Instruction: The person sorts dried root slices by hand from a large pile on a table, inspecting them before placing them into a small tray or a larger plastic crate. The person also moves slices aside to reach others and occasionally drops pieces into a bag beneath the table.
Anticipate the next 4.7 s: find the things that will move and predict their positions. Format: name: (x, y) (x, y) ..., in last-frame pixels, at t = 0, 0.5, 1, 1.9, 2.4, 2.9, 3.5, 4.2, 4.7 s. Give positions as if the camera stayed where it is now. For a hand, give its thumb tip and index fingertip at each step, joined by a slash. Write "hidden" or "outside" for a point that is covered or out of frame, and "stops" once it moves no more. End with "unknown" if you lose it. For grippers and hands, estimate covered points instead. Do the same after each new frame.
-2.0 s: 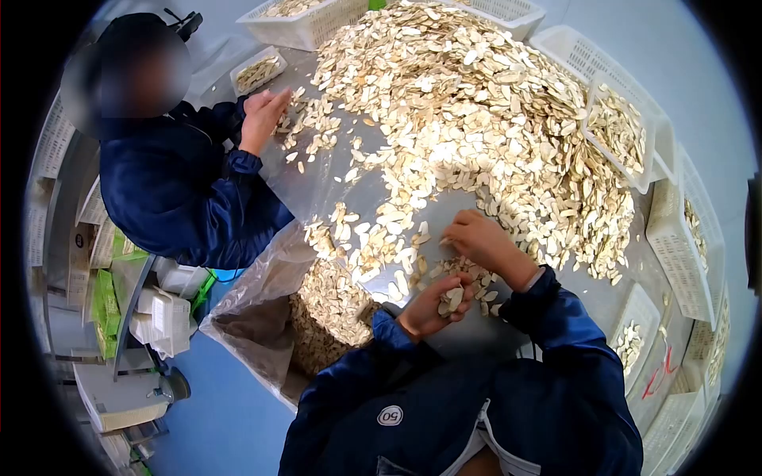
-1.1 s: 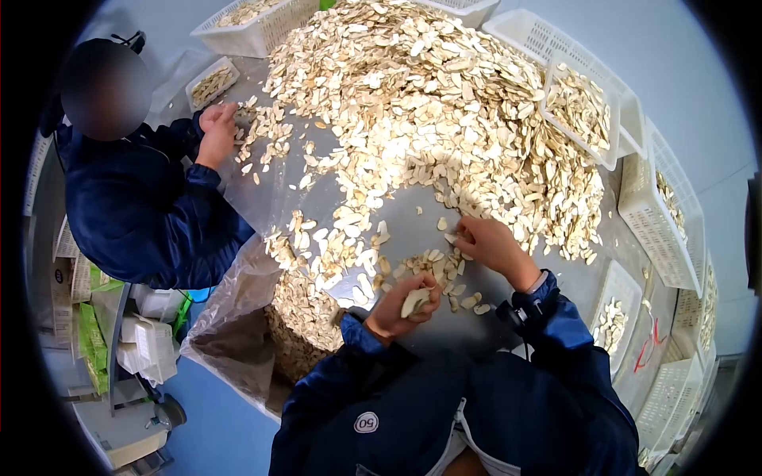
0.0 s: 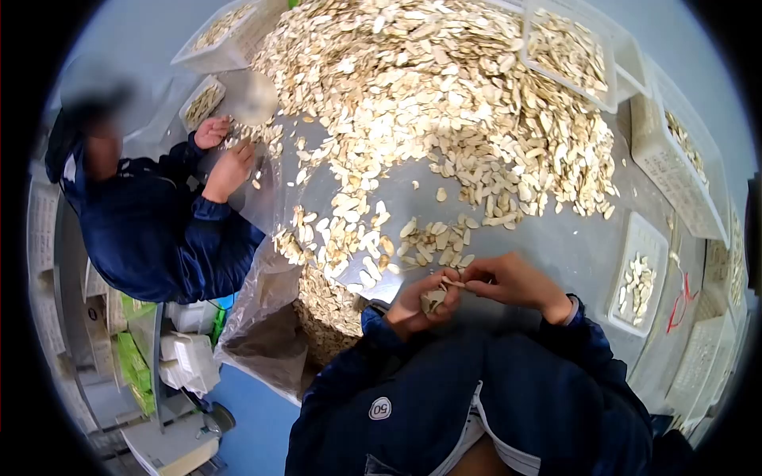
handful of dried root slices: (433, 299) (424, 305) (419, 292) (640, 270) hidden hidden hidden hidden hidden
small batch of root slices: (437, 242) (437, 242) (437, 242) (437, 242) (437, 242) (437, 242) (437, 242) (358, 271) (384, 259)
left hand: (437, 275)/(454, 279) (424, 281)/(438, 281) (410, 268)/(431, 270) (646, 229)/(650, 248) (522, 288)/(529, 278) (615, 411)/(621, 391) (571, 441)/(572, 418) (548, 396)/(550, 376) (485, 291)/(495, 278)
right hand: (469, 284)/(468, 278) (417, 232)/(410, 227) (426, 228)/(424, 224) (552, 334)/(547, 325) (570, 308)/(562, 294) (557, 297)/(548, 288) (489, 299)/(496, 251) (379, 279)/(365, 247) (465, 163)/(468, 136)

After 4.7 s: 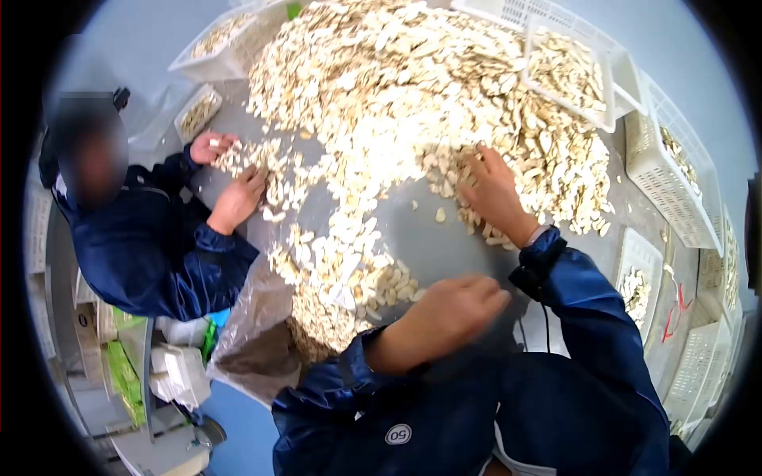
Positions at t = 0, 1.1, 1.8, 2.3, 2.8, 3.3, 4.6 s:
pale dried root slice: hidden hidden hidden (468, 254) (469, 259) (456, 284) hidden
left hand: (488, 314)/(497, 301) (459, 255)/(458, 244) (446, 262)/(448, 257) (466, 259)/(465, 251) (466, 264)/(465, 252) (453, 281)/(455, 272) (439, 274)/(447, 273)
right hand: (465, 184)/(468, 157) (486, 231)/(483, 219) (484, 251)/(484, 240) (482, 266)/(485, 256) (484, 269)/(484, 257) (485, 280)/(480, 266) (498, 221)/(496, 212)

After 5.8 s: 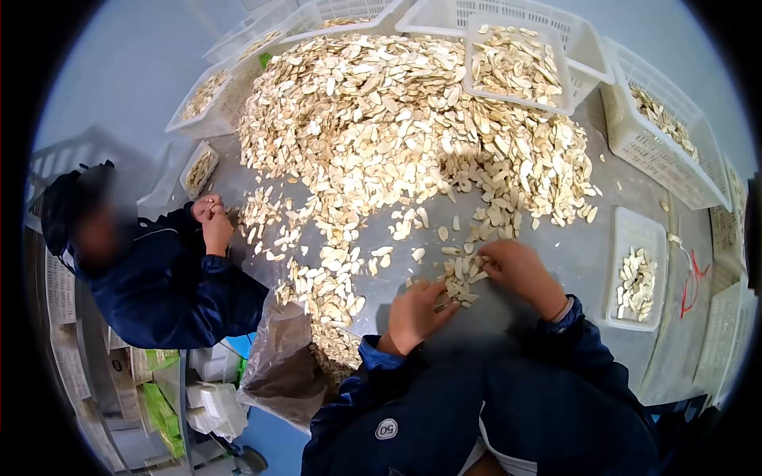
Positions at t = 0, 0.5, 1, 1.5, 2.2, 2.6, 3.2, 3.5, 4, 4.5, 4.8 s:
handful of dried root slices: hidden hidden hidden hidden hidden (422, 316) (422, 302) (422, 295) (426, 277) (430, 259) (422, 265)
left hand: (453, 301)/(443, 289) (403, 285)/(407, 283) (403, 286)/(410, 276) (387, 285)/(388, 272) (472, 335)/(477, 316) (424, 292)/(419, 272) (488, 333)/(496, 320) (429, 270)/(435, 264) (454, 241)/(443, 235) (445, 252)/(447, 258) (418, 256)/(425, 273)
right hand: (488, 264)/(485, 254) (487, 255)/(487, 255) (485, 257)/(484, 270) (492, 260)/(484, 263) (466, 286)/(462, 268) (487, 277)/(483, 255) (490, 228)/(493, 223) (481, 223)/(486, 221) (541, 132)/(528, 137) (472, 250)/(467, 246) (489, 287)/(492, 280)

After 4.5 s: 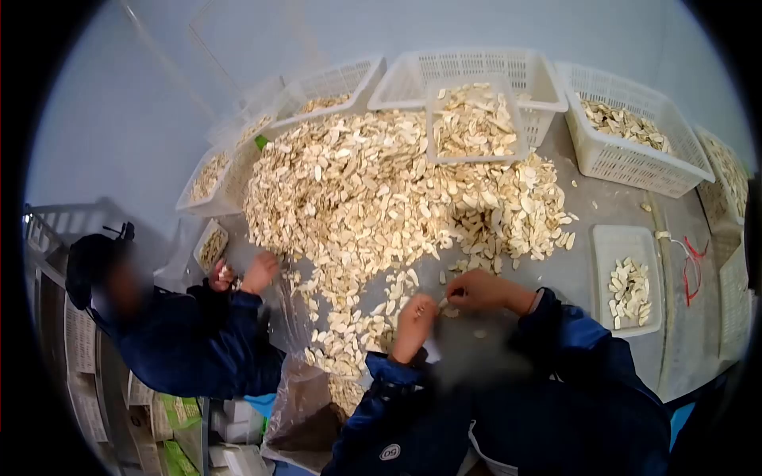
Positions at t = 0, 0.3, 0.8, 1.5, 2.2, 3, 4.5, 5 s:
handful of dried root slices: (420, 312) (414, 318) (404, 328) (389, 341) (418, 362) hidden (454, 357) (448, 358)
left hand: (432, 304)/(435, 309) (408, 310)/(416, 324) (444, 319)/(449, 311) (384, 321)/(385, 316) (419, 347)/(421, 333) (387, 348)/(391, 340) (454, 336)/(468, 341) (446, 339)/(456, 346)
right hand: (454, 298)/(451, 296) (476, 328)/(479, 321) (493, 205)/(486, 216) (462, 272)/(462, 263) (493, 259)/(492, 251) (483, 286)/(489, 278) (470, 299)/(468, 292) (465, 278)/(469, 277)

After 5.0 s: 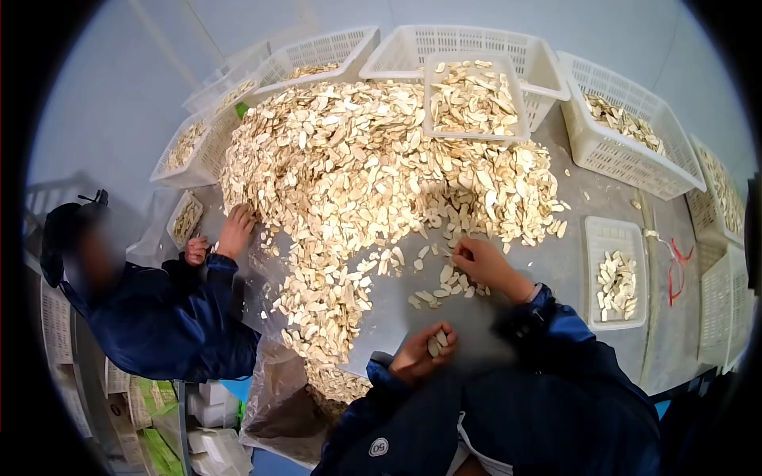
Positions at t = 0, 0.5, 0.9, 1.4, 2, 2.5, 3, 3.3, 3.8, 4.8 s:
pale dried root slice: hidden hidden (436, 263) (431, 277) hidden hidden hidden hidden hidden hidden
right hand: (456, 259)/(460, 259) (458, 236)/(463, 222) (444, 263)/(438, 255) (438, 288)/(439, 285) (430, 283)/(426, 278) (421, 282)/(417, 279) (441, 287)/(435, 280) (445, 321)/(443, 313) (451, 311)/(450, 304) (451, 234)/(451, 239)

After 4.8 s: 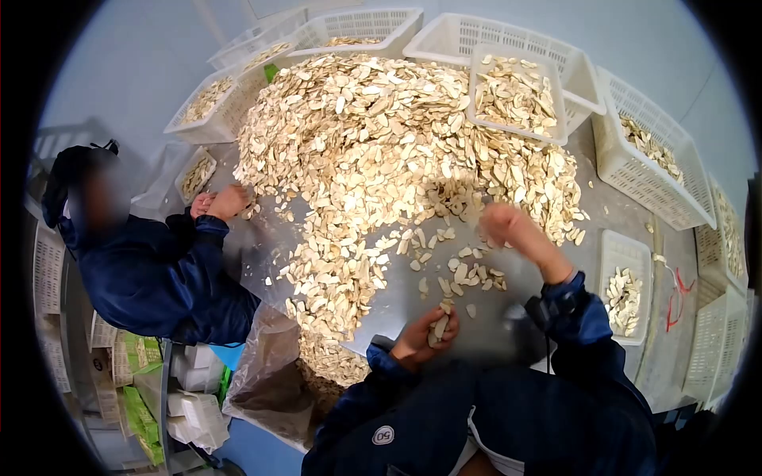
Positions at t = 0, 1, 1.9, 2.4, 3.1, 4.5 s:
left hand: (439, 310)/(450, 313) (438, 310)/(446, 310) (439, 309)/(456, 297) (434, 298)/(451, 296) (438, 304)/(449, 307) (437, 303)/(452, 305)
right hand: (484, 222)/(483, 227) (466, 212)/(459, 201) (461, 242)/(463, 240) (455, 285)/(460, 285) (463, 254)/(466, 250) (496, 258)/(497, 254)

